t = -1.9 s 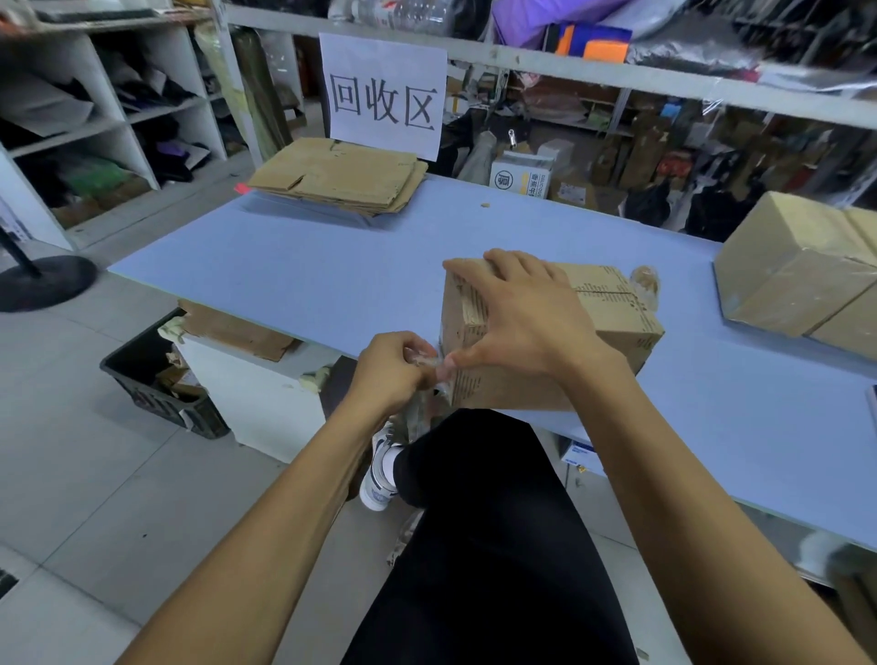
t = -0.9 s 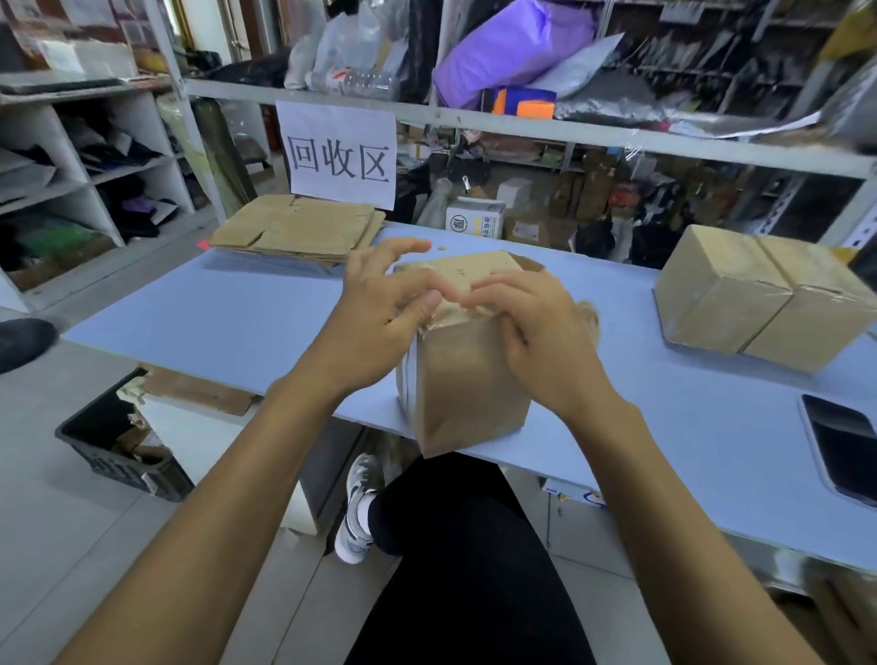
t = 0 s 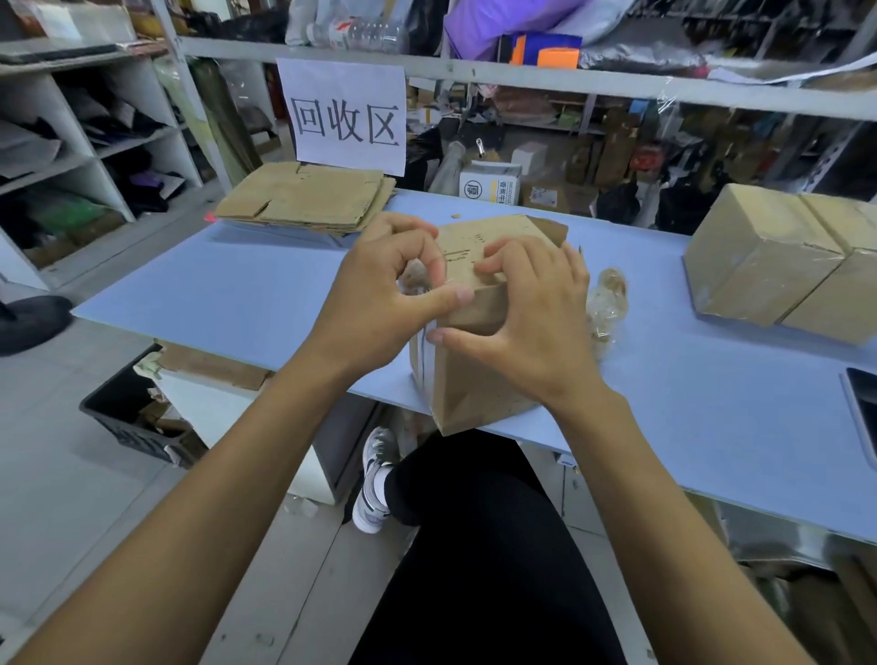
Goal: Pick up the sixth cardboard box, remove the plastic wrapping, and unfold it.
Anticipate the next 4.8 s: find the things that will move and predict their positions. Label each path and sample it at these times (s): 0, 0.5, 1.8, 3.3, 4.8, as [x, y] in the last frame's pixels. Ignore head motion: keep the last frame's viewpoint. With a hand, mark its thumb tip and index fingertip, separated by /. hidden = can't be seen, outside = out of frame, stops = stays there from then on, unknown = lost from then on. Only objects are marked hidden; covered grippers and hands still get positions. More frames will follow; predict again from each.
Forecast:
small brown cardboard box with printed flaps: [486, 325] [491, 327] [520, 327] stops
crumpled strip of clear tape: [415, 277] [436, 272] [465, 295] [452, 317] [449, 312]
left hand: [464, 294]/[440, 287] [431, 268]/[441, 237] [462, 289]/[481, 283] [440, 288]/[428, 273] [422, 265]/[422, 256]
right hand: [432, 324]/[482, 276] [469, 317]/[488, 270] [528, 292]/[505, 270] [492, 280]/[491, 283] [506, 273]/[504, 275]

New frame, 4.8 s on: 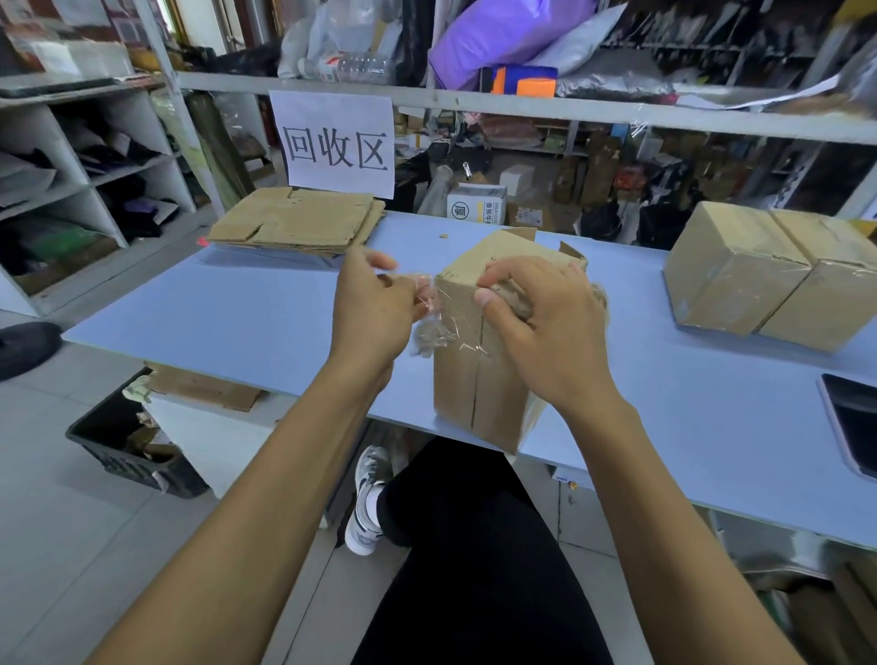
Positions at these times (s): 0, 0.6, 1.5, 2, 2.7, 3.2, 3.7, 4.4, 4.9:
small brown cardboard box with printed flaps: [496, 339] [494, 341] [471, 342] [463, 343] [461, 343] [463, 338] [456, 342] [459, 344] [452, 343]
crumpled strip of clear tape: [432, 326] [437, 331] [522, 287] [533, 308] [491, 291] [478, 280] [477, 282] [473, 283] [441, 274]
left hand: [405, 282]/[404, 273] [433, 309]/[418, 305] [533, 267]/[540, 262] [538, 287]/[534, 297] [506, 286]/[509, 285] [475, 253]/[496, 257] [471, 269]/[483, 260] [474, 261]/[477, 267] [446, 270]/[451, 236]
right hand: [484, 287]/[483, 290] [456, 305]/[472, 282] [557, 310]/[557, 261] [530, 318]/[549, 279] [526, 305]/[509, 284] [497, 274]/[496, 285] [492, 283]/[493, 281] [473, 302]/[475, 284] [451, 312]/[477, 287]

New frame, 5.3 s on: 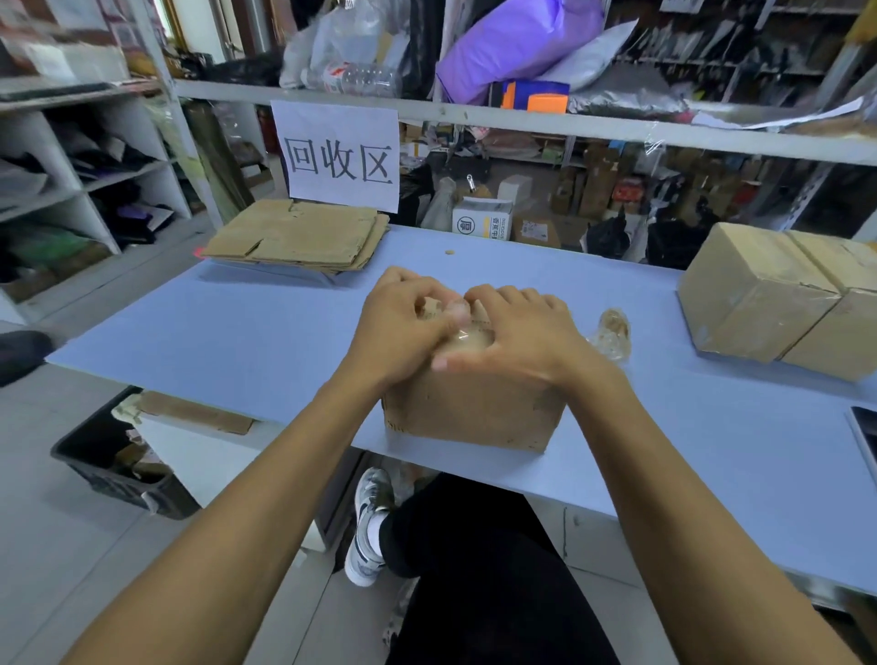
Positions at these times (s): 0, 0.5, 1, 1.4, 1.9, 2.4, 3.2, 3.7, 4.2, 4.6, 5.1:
crumpled strip of clear tape: [449, 318] [413, 309] [414, 311] [382, 307] [384, 316] [387, 330] [370, 326] [372, 335] [355, 336] [347, 337] [308, 334]
left hand: [463, 312]/[463, 300] [436, 301]/[446, 286] [440, 301]/[422, 290] [399, 285]/[402, 294] [371, 284]/[375, 325] [393, 304]/[398, 327] [379, 310]/[331, 272] [380, 345]/[377, 345] [378, 339]/[386, 336] [393, 355]/[391, 353] [334, 334]/[333, 333]
right hand: [434, 356]/[468, 311] [436, 351]/[464, 301] [399, 361]/[443, 312] [396, 364]/[441, 309] [395, 366]/[433, 299] [398, 367]/[432, 304] [402, 362]/[431, 300] [401, 364]/[430, 293] [402, 361]/[430, 290] [398, 365]/[423, 294] [415, 384]/[418, 301]

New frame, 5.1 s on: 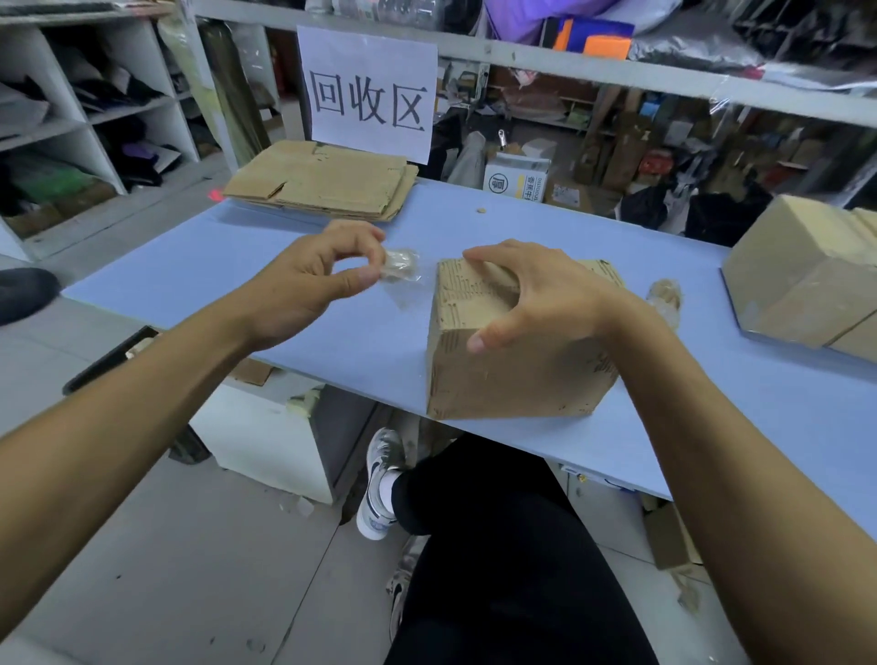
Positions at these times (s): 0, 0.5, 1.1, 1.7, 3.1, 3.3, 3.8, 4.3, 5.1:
small brown cardboard box with printed flaps: [521, 343] [527, 341] [525, 343] [553, 355] [551, 361] [553, 363] [552, 337] [518, 337] [536, 343]
crumpled strip of clear tape: [399, 266] [420, 211] [532, 195] [761, 298] [735, 373] stops
left hand: [385, 281]/[383, 281] [404, 208]/[397, 195] [499, 204]/[485, 180] [632, 339]/[597, 283] [618, 313]/[567, 295] [568, 266]/[526, 289] [476, 405]/[493, 333] [458, 361]/[427, 336] [409, 422]/[427, 328]
right hand: [468, 342]/[467, 255] [459, 315]/[467, 247] [487, 244]/[511, 162] [658, 280]/[713, 262] [678, 285]/[677, 283] [645, 272]/[633, 298] [628, 377]/[635, 265] [583, 358]/[654, 239] [638, 403]/[668, 323]

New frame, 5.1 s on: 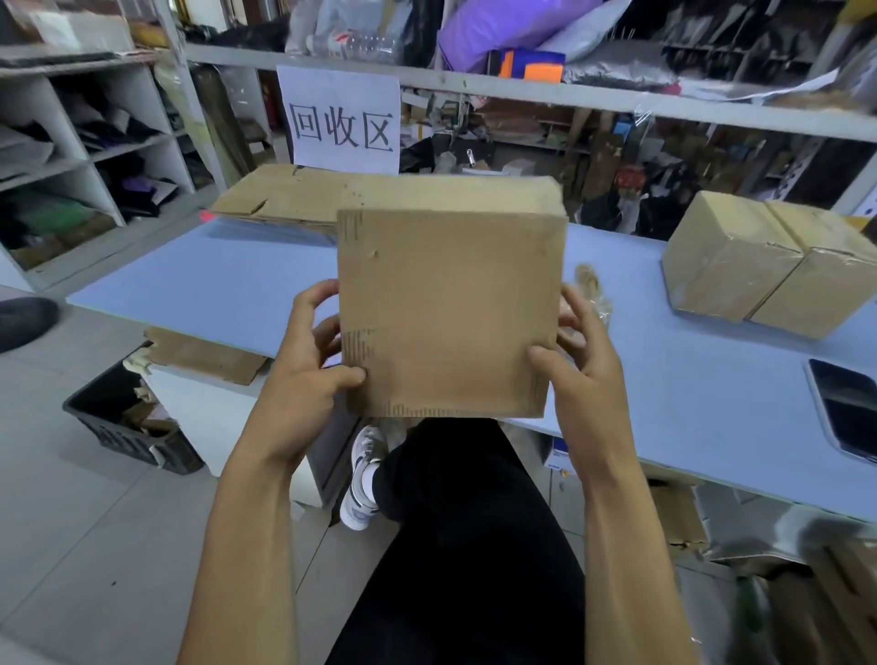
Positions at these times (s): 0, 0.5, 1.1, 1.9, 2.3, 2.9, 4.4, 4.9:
small brown cardboard box with printed flaps: [449, 302] [447, 299] [431, 305] [427, 325] [377, 324] [398, 333] [319, 203] [309, 200]
left hand: [353, 373]/[360, 292] [326, 293]/[364, 314] [390, 332]/[343, 329] [369, 297]/[369, 298] [323, 324]/[304, 308] [371, 371]/[323, 323] [287, 217]/[266, 196] [369, 170]/[344, 159]
right hand: [537, 347]/[553, 281] [584, 274]/[549, 299] [479, 348]/[507, 292] [537, 335]/[521, 292] [478, 353]/[474, 341] [455, 367]/[478, 342] [345, 238]/[347, 208] [430, 164]/[433, 116]

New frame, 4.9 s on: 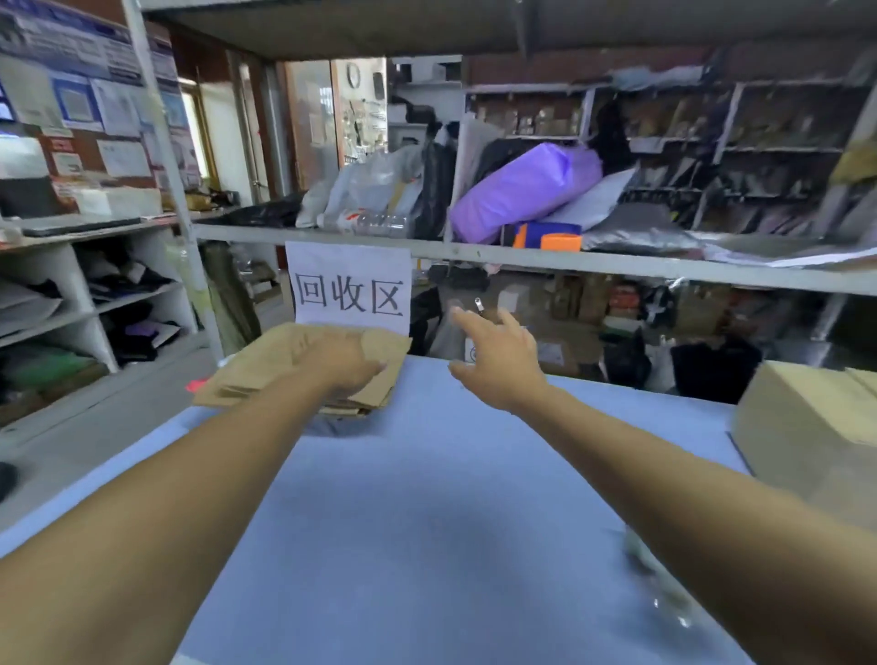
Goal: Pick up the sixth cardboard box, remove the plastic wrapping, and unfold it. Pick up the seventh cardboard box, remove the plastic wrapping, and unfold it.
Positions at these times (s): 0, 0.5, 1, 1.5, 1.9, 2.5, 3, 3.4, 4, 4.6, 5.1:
taped brown cardboard box: [809, 439] [809, 439] [833, 452] [803, 446] [744, 381] [482, 548] [480, 593] [478, 578] [485, 578] [495, 567] [514, 576]
left hand: [380, 359]/[350, 344] [728, 382]/[706, 334] [850, 431]/[831, 375] [829, 457]/[802, 427] [776, 417]/[767, 368] outside/[453, 637] outside outside/[503, 655] outside/[509, 657] outside/[511, 659] outside
right hand: [454, 359]/[454, 305] [861, 400]/[869, 337] outside outside outside outside/[606, 614] outside outside outside outside outside

